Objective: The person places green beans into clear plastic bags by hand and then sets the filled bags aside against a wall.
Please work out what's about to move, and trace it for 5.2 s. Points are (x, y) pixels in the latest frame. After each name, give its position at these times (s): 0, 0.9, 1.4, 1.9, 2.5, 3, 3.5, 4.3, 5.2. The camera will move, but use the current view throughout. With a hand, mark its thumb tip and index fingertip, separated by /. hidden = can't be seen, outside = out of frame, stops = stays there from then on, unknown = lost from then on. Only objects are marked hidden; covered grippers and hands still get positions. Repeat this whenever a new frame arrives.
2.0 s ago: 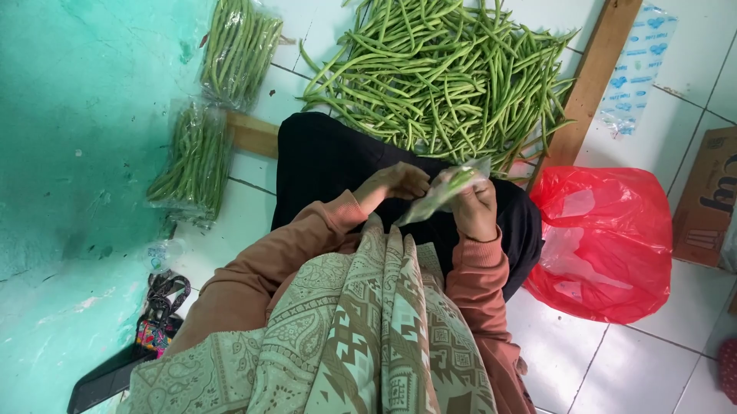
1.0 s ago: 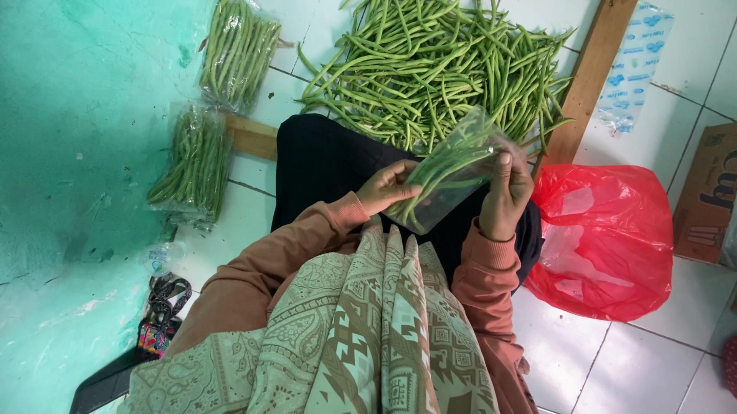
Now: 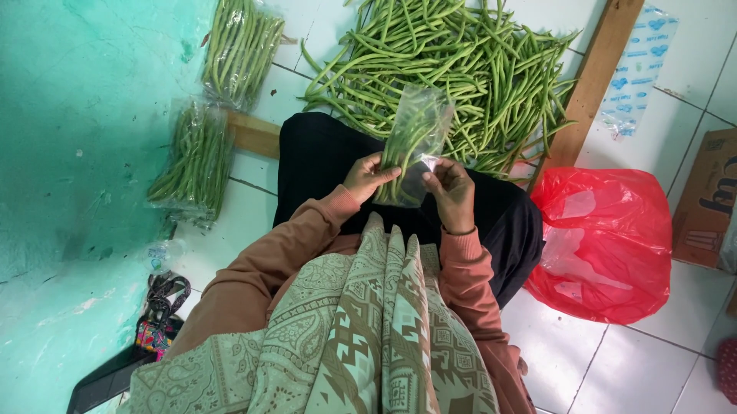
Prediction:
clear plastic bag of green beans: (413, 146) (406, 145) (391, 123) (386, 124) (412, 167) (419, 190) (410, 166) (423, 178) (402, 173)
long green bean: hidden hidden hidden (441, 140) hidden hidden (560, 159) (526, 166) (508, 201)
left hand: (402, 170)/(400, 164) (405, 174)/(400, 154) (391, 151)/(389, 134) (387, 154)/(384, 135) (402, 201)/(407, 179) (397, 222)/(403, 200) (390, 198)/(399, 173) (391, 189)/(390, 182) (380, 167)/(396, 162)
right hand: (424, 172)/(433, 164) (414, 169)/(424, 167) (460, 151)/(469, 136) (429, 171)/(433, 158) (401, 194)/(405, 174) (437, 179)/(447, 155) (599, 173)/(597, 162) (524, 163)/(579, 159) (536, 214)/(549, 216)

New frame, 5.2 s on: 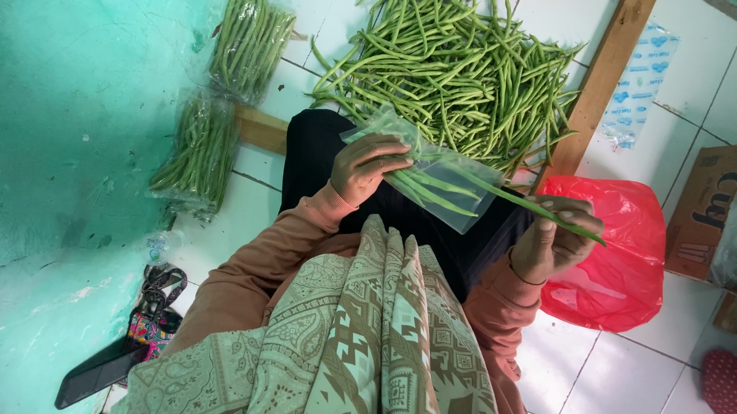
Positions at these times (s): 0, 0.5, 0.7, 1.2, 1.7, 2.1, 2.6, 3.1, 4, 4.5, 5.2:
clear plastic bag of green beans: (420, 170) (419, 173) (418, 172) (419, 171) (436, 185) (439, 194) (433, 194) (427, 186) (425, 188) (422, 188) (415, 188)
long green bean: (523, 202) (506, 200) (496, 198) (489, 195) (501, 189) (479, 183) (473, 183) (458, 175) (455, 172) (453, 179) (433, 191)
left hand: (399, 163)/(414, 158) (404, 168)/(417, 168) (401, 166)/(415, 166) (400, 168)/(414, 168) (411, 180)/(418, 174) (424, 219)/(430, 187) (428, 213)/(428, 185) (423, 192)/(419, 179) (425, 195)/(416, 186) (425, 194)/(417, 186) (426, 190)/(421, 176)
right hand: (551, 216)/(562, 218) (535, 215)/(550, 217) (520, 217)/(536, 221) (509, 214)/(525, 219) (531, 194)/(532, 185) (512, 164)/(548, 135) (500, 167)/(545, 136) (496, 166)/(499, 143) (474, 167)/(483, 162) (475, 163)/(482, 159) (441, 176)/(443, 165)

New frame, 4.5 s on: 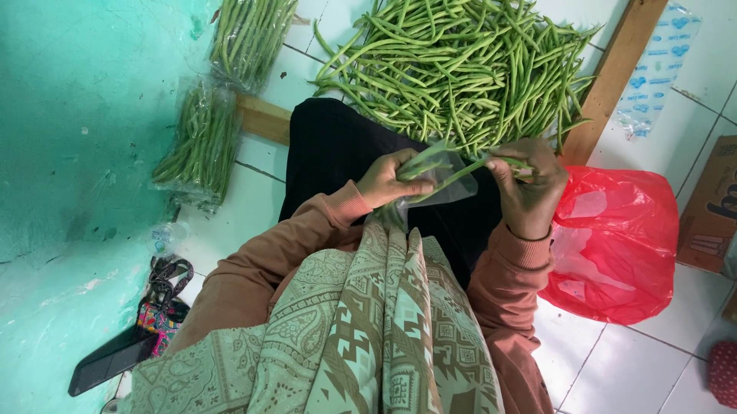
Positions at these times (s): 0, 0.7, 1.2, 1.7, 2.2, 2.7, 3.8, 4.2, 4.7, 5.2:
clear plastic bag of green beans: (428, 181) (422, 181) (426, 177) (424, 176) (419, 176) (414, 156) (422, 141) (442, 126) (430, 129) (441, 132)
long green bean: (462, 173) (441, 185) hidden hidden hidden hidden hidden hidden hidden hidden
left hand: (432, 187)/(423, 178) (433, 183)/(427, 168) (431, 174)/(432, 157) (429, 173)/(432, 156) (426, 170)/(427, 153) (416, 139)/(416, 119) (405, 140)/(414, 136) (394, 124)/(426, 119) (425, 151)/(422, 142) (430, 161)/(423, 127)
right hand: (486, 156)/(492, 151) (449, 169)/(451, 158) (466, 162)/(466, 150) (454, 164)/(460, 140) (440, 167)/(452, 160) (450, 147)/(467, 123) (452, 167)/(418, 148) (416, 181)/(422, 158) (416, 173)/(424, 160) (419, 172)/(430, 156)

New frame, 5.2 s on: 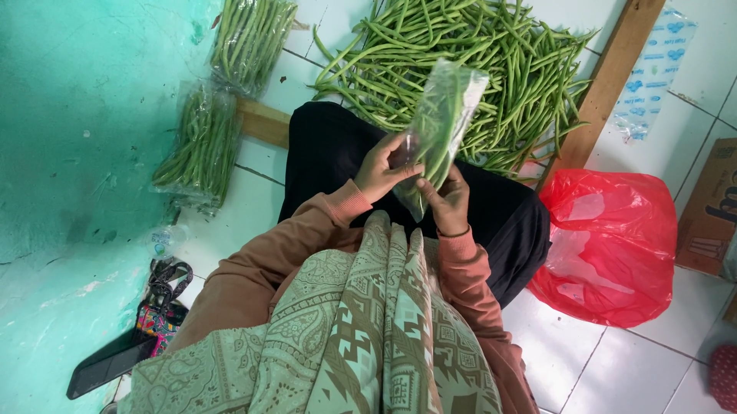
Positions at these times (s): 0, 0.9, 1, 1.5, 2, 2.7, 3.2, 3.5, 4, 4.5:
clear plastic bag of green beans: (438, 136) (425, 130) (423, 132) (408, 131) (384, 105) (387, 108) (418, 147) (422, 157) stops
long green bean: hidden hidden hidden hidden hidden hidden (579, 115) (572, 116) (555, 120) (482, 137)
left hand: (427, 165)/(420, 131) (415, 158)/(418, 155) (419, 166)/(419, 156) (408, 151)/(404, 145) (390, 125)/(389, 118) (380, 133)/(379, 128) (397, 170)/(400, 165) (401, 178)/(407, 169) (400, 181)/(407, 171) (402, 177)/(409, 163)
right hand: (416, 176)/(427, 160) (432, 171)/(434, 160) (423, 173)/(428, 162) (414, 173)/(415, 172) (450, 130)/(457, 118) (451, 119)/(454, 114) (625, 111)/(713, 115) (613, 114)/(699, 113) (597, 114)/(663, 105) (518, 121)/(533, 114)

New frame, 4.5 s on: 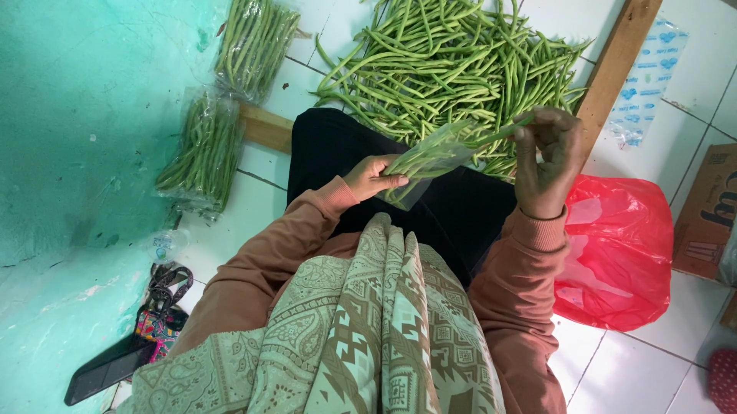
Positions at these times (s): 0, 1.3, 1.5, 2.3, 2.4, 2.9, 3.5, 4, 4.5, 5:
clear plastic bag of green beans: (424, 163) (433, 159) (433, 159) (396, 152) (387, 153) (288, 142) (192, 159) (200, 156) (194, 157) (206, 166)
left hand: (407, 180)/(414, 167) (416, 165)/(419, 158) (415, 161)/(414, 150) (396, 178)/(398, 153) (385, 179)/(387, 153) (270, 168)/(261, 145) (203, 176)/(194, 155) (211, 175)/(194, 152) (211, 169)/(200, 142) (328, 150)/(316, 117)
right hand: (522, 123)/(537, 117) (434, 173)/(433, 163) (437, 173)/(437, 172) (409, 157)/(421, 138) (388, 162)/(397, 163) (298, 147)/(297, 137) (219, 166)/(218, 151) (215, 159)/(232, 149) (226, 169)/(233, 151) (362, 161)/(358, 145)

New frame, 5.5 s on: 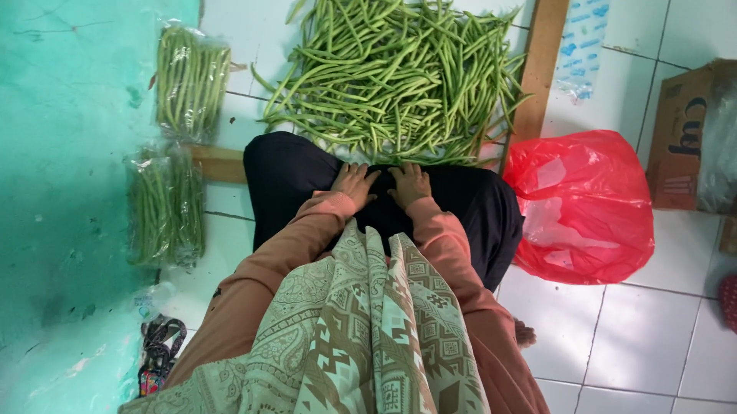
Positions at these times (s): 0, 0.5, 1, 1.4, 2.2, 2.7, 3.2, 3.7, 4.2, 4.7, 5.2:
red plastic bag: (579, 206) (579, 206) (581, 212) (595, 205) (587, 213) stops
empty clear plastic bag: hidden hidden hidden hidden (566, 220) (557, 217) (550, 216) (350, 168) (371, 184) (408, 191) (390, 199)
left hand: (379, 195)/(378, 171) (392, 191)/(392, 170) (520, 216)/(533, 203) (575, 195)/(606, 166) (532, 251)/(564, 228) (448, 260)/(466, 240) (436, 215)/(453, 211) (360, 169)/(367, 146) (376, 188)/(382, 166) (373, 200)/(376, 182) (401, 204)/(401, 196)
right hand: (389, 191)/(391, 170) (473, 178)/(482, 167) (561, 197)/(574, 187) (573, 202)/(577, 198) (601, 225)/(601, 218) (581, 221)/(578, 217) (574, 221)/(549, 212) (363, 228)/(360, 218) (373, 179)/(389, 153) (443, 185)/(460, 182) (395, 203)/(415, 190)

